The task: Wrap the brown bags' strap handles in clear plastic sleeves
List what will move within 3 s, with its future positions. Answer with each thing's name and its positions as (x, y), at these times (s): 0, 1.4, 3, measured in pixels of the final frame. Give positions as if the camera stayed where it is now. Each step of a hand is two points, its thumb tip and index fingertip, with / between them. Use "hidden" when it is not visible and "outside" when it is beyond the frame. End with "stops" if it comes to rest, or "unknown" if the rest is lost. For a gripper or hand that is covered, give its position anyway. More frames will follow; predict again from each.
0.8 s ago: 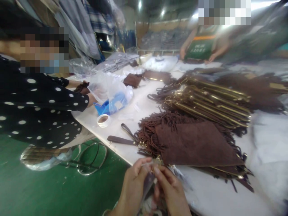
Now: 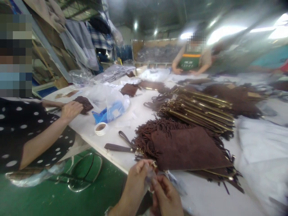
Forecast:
clear plastic sleeve: (149, 178) (150, 201) (155, 204)
left hand: (150, 162)/(153, 163) (153, 179)/(152, 180) (154, 184)/(153, 189)
right hand: (153, 177)/(152, 183) (154, 182)/(154, 185) (160, 187)/(156, 189)

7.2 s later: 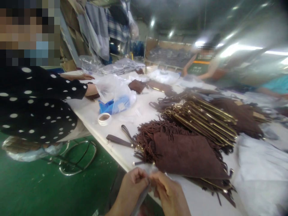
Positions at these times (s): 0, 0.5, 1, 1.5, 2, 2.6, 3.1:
clear plastic sleeve: (145, 191) (145, 199) (145, 192) (144, 193) (145, 193) (144, 196) (145, 191)
left hand: (149, 180)/(148, 181) (152, 185)/(149, 182) (149, 176)/(146, 184) stops
right hand: (156, 180)/(149, 185) (161, 189)/(149, 183) (155, 181)/(151, 175) (155, 180)/(150, 175) (154, 181)/(151, 179) (151, 176)/(150, 184) (152, 177)/(149, 184)

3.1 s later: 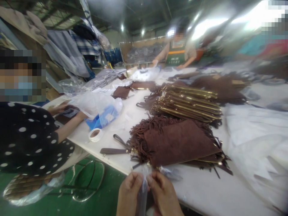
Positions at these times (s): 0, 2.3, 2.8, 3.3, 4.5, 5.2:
clear plastic sleeve: (144, 191) (151, 194) (150, 199) (144, 203) (138, 199) (136, 209)
right hand: (147, 175)/(148, 183) (152, 168)/(152, 179) (152, 169)/(155, 185) (148, 169)/(149, 183) (150, 178)/(149, 181) (153, 179)/(149, 181)

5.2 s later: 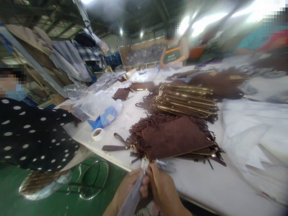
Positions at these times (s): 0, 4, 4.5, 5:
left hand: (146, 169)/(150, 172) (147, 152)/(150, 148) unknown
right hand: (149, 170)/(147, 173) (173, 150)/(166, 148) (199, 178)/(195, 174) outside

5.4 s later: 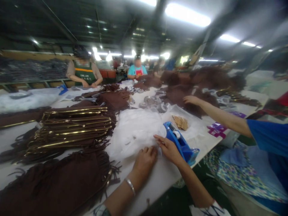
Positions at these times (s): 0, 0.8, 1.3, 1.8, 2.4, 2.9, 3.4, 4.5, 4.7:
clear plastic sleeve: hidden (157, 151) (158, 152) (155, 154) (113, 200) outside hidden outside outside
left hand: (154, 157)/(158, 152) (152, 153)/(154, 153) (153, 154)/(154, 155) (151, 152)/(149, 155) (109, 196)/(112, 199) outside unknown
right hand: (158, 142)/(154, 136) (163, 151)/(158, 147) (166, 152)/(162, 147) (162, 154)/(162, 143) (151, 168)/(150, 155) unknown

